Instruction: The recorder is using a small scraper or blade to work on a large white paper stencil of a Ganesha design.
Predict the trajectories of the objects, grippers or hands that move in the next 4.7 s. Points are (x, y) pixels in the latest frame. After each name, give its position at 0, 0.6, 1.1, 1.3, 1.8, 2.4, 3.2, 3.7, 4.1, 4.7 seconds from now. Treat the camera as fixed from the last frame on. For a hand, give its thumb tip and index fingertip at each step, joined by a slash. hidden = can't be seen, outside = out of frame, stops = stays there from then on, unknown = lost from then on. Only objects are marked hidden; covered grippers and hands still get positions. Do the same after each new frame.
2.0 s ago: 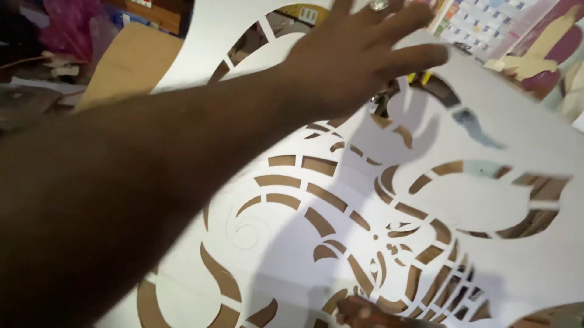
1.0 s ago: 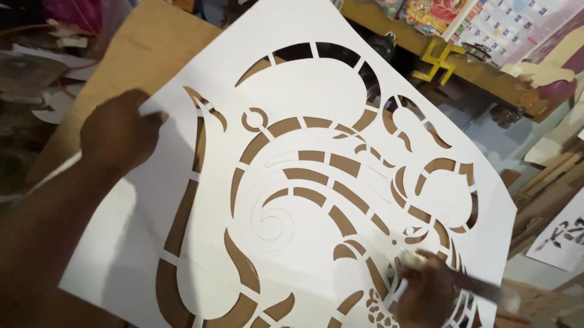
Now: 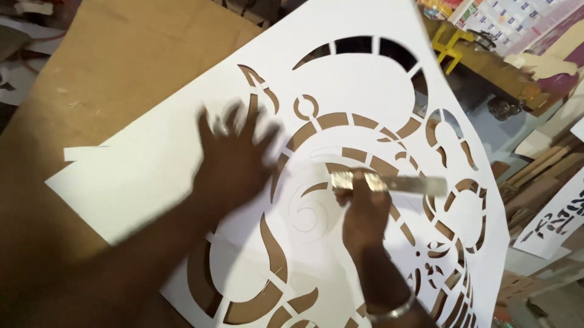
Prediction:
large white paper Ganesha stencil: (328, 182) (315, 176) stops
flat metal cutting blade: (388, 183) (358, 145) (356, 143) (353, 143) (351, 139) (349, 132) (338, 123) (332, 118) (323, 122) (369, 126)
left hand: (274, 162)/(272, 123) (289, 205)/(284, 164) (285, 205)/(281, 163) (284, 205)/(280, 164) (285, 205)/(280, 163) (286, 204)/(280, 163) (284, 205)/(279, 163) stops
right hand: (361, 174)/(350, 175) (327, 147)/(317, 152) (323, 146)/(314, 150) (322, 145)/(314, 150) (321, 146)/(313, 151) (320, 143)/(313, 151) (310, 140)/(312, 156) (308, 142)/(312, 150) (309, 145)/(309, 145) (333, 137)/(327, 139)

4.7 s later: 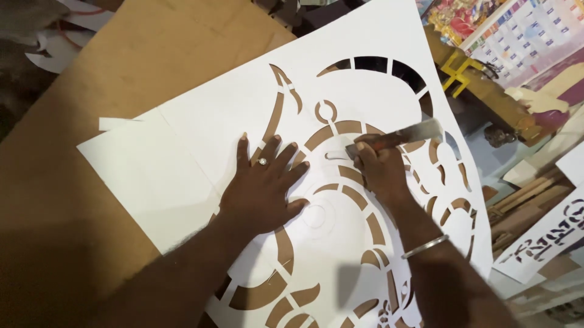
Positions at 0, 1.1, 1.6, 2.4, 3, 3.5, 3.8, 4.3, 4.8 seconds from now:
flat metal cutting blade: (393, 139) (424, 172) (426, 176) (391, 184) (444, 236) (387, 241) (411, 249) (463, 280) (500, 302)
thin white paper sliver: (339, 156) (358, 151) hidden hidden hidden hidden hidden hidden hidden
left hand: (302, 204)/(303, 163) (350, 153)/(349, 146) (356, 174)/(356, 169) (289, 224)/(294, 191) (289, 220)/(289, 180) (290, 223)/(288, 179) stops
right hand: (357, 146)/(350, 147) (391, 156)/(383, 153) (395, 159)/(387, 156) (356, 173)/(348, 173) (415, 222)/(393, 223) (355, 231)/(348, 222) (381, 232)/(360, 238) unknown

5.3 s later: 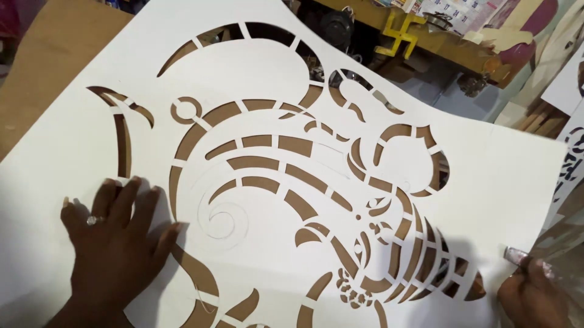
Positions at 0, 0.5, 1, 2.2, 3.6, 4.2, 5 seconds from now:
large white paper Ganesha stencil: (278, 173) (234, 196) (204, 198) stops
flat metal cutting blade: (534, 264) (480, 227) (388, 164) (324, 121) (320, 129) (322, 136) (323, 137)
left hand: (177, 229)/(160, 192) (286, 219)/(279, 182) (283, 212)/(273, 173) (280, 214)/(272, 174) stops

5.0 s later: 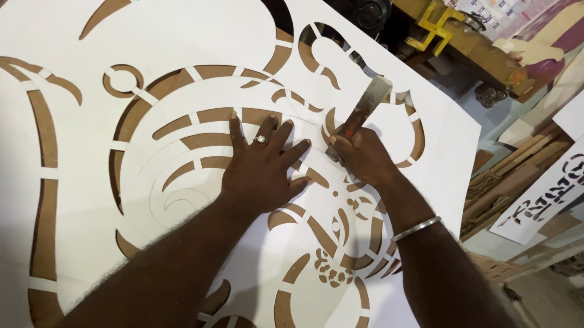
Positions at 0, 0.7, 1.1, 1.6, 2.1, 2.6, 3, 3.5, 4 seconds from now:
flat metal cutting blade: (360, 115) (369, 124) (366, 121) (377, 127) (385, 133) (365, 121) (362, 121) (354, 121) (366, 125)
pointed white paper cutout: hidden (306, 134) (306, 134) (319, 142) (306, 126) (310, 149) stops
left hand: (306, 184)/(305, 142) (305, 182)/(306, 141) (307, 181)/(308, 141) (313, 156)/(317, 124) (292, 121)/(291, 120) (277, 140)/(289, 135) (280, 145)/(285, 142) stops
right hand: (332, 138)/(337, 153) (342, 134)/(341, 154) (334, 137)/(340, 158) (344, 138)/(337, 145) (351, 138)/(341, 147) (332, 139)/(337, 155) (331, 139)/(334, 151) (329, 144)/(340, 157) (336, 140)/(334, 143)

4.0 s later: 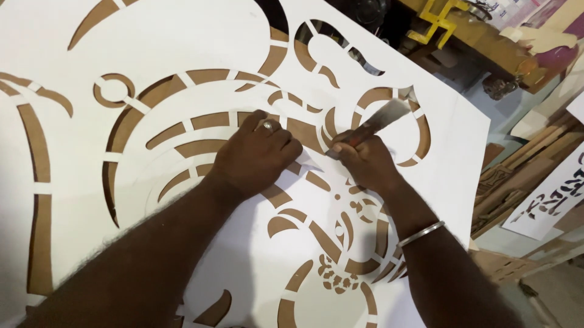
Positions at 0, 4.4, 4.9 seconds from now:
large white paper Ganesha stencil: (248, 156) (318, 122) (340, 139)
left hand: (285, 151)/(287, 149) (130, 181)/(114, 187) (197, 239)/(174, 243)

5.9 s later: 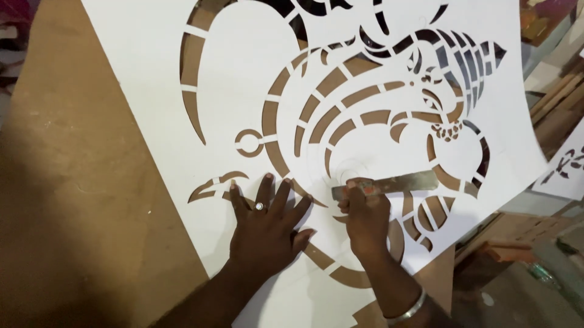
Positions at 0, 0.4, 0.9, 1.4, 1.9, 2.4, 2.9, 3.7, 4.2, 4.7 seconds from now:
flat metal cutting blade: (385, 186) (374, 182) (373, 178) (368, 180) (365, 184) (379, 185) (373, 182) (386, 173) (364, 131) (363, 130)
right hand: (350, 185)/(343, 190) (341, 180)/(334, 194) (341, 181)/(333, 192) (338, 187)/(329, 200) (336, 189)/(327, 201) (344, 183)/(338, 193) (344, 188)/(333, 196) (352, 174)/(345, 179) (331, 137)/(328, 148) (331, 136)/(327, 149)

